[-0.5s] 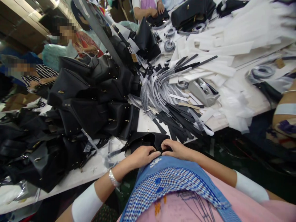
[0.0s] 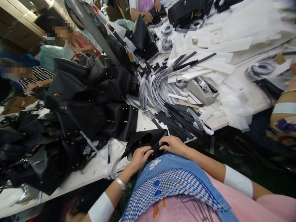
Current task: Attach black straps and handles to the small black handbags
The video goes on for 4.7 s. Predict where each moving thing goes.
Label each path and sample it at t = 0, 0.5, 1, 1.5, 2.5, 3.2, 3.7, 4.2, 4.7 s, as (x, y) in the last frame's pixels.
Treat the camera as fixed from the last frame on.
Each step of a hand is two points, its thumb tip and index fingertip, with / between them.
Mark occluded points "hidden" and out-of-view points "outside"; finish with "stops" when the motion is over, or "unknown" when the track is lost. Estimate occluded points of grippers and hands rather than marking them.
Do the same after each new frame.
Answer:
small white stick-shaped tool: (150, 114) (150, 114) (150, 114) (150, 114) (150, 114) (150, 114) (148, 110) (172, 127) (164, 142)
right hand: (161, 148)/(161, 147) (161, 148)/(161, 148) (158, 147)/(161, 148) (157, 145)/(160, 146) (158, 146)/(160, 146) (152, 118)/(155, 120) (146, 111)/(147, 110) (164, 131)/(163, 132) (161, 148)/(160, 149)

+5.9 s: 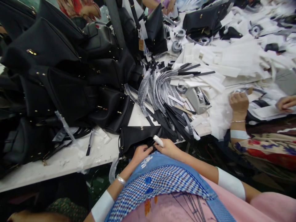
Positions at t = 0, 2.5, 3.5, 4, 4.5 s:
small black handbag with wrapped handle: (140, 137) (155, 117) (146, 125) hidden hidden
coiled strap in clear plastic: (181, 89) (181, 89) (181, 89) (177, 93) (172, 98)
left hand: (153, 146)/(150, 153) (162, 145)/(158, 146) (141, 140)/(142, 132) unknown

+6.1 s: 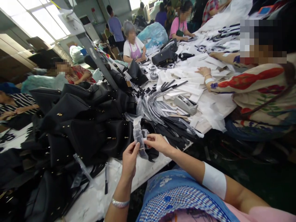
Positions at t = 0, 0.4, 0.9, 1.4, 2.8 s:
small black handbag with wrapped handle: (148, 142) (147, 139) (147, 136) (148, 133) (141, 141)
coiled strap in clear plastic: (144, 137) (141, 137) (142, 140) (142, 139) (138, 140)
left hand: (139, 144)/(140, 140) (139, 143)/(138, 142) (139, 143)/(138, 142) (140, 142)/(137, 141) (136, 143)/(129, 138)
right hand: (143, 141)/(143, 141) (141, 142)/(138, 142) (164, 120)/(163, 120) (176, 113)/(176, 114) (138, 141)/(143, 145)

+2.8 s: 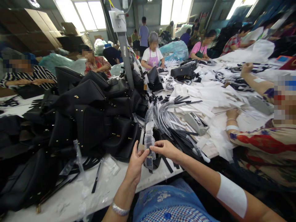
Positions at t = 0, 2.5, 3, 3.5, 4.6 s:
small black handbag with wrapped handle: (153, 148) hidden hidden (158, 141) (158, 147)
right hand: (151, 147)/(154, 153) (203, 121)/(203, 123) (212, 124)/(209, 127) (203, 133)/(203, 137) (159, 149)/(165, 158)

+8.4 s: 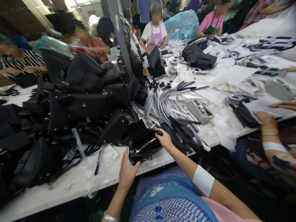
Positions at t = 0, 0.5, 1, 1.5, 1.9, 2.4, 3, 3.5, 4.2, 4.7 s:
small black handbag with gold buckle: (143, 145) (146, 146) (151, 151) (147, 151) (146, 149) stops
black strap in clear sleeve: hidden hidden hidden hidden (174, 112) (177, 116) (162, 118) (124, 153) (134, 182) (134, 177)
left hand: (138, 161)/(129, 149) (139, 132)/(139, 125) (151, 144)/(152, 129) (150, 139)/(150, 134) (159, 121)/(159, 120) (178, 100)/(180, 102) (150, 107)/(151, 104) (103, 147)/(102, 141) (129, 183)/(125, 196) (122, 191)/(126, 184)
right hand: (156, 134)/(155, 131) (158, 145)/(157, 135) (162, 157)/(157, 157) (171, 117)/(171, 117) (175, 111)/(174, 115) (183, 125)/(179, 129) (174, 129)/(171, 137) (159, 161)/(151, 155) (138, 178)/(140, 179) (164, 153)/(159, 153)

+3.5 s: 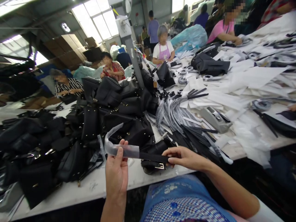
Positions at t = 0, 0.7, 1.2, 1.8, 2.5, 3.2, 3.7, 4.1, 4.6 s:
black strap in clear sleeve: (138, 154) (146, 181) (147, 179) (147, 173) (150, 174) (163, 158) (163, 171) (161, 169) (169, 149)
left hand: (123, 147)/(122, 143) (143, 181)/(139, 193) (136, 190)/(140, 185) (130, 185)/(138, 176) (135, 184)/(139, 173) (157, 170)/(160, 171) (157, 172)/(167, 196) (155, 167)/(165, 183) (170, 147)/(170, 155)
right hand: (168, 162)/(161, 158) (150, 176)/(152, 179) (174, 158)/(169, 159) (187, 157)/(178, 153) (183, 161)/(180, 158) (186, 146)/(181, 144) (180, 144)/(189, 150) (181, 143)/(182, 147) (179, 143)/(175, 138)

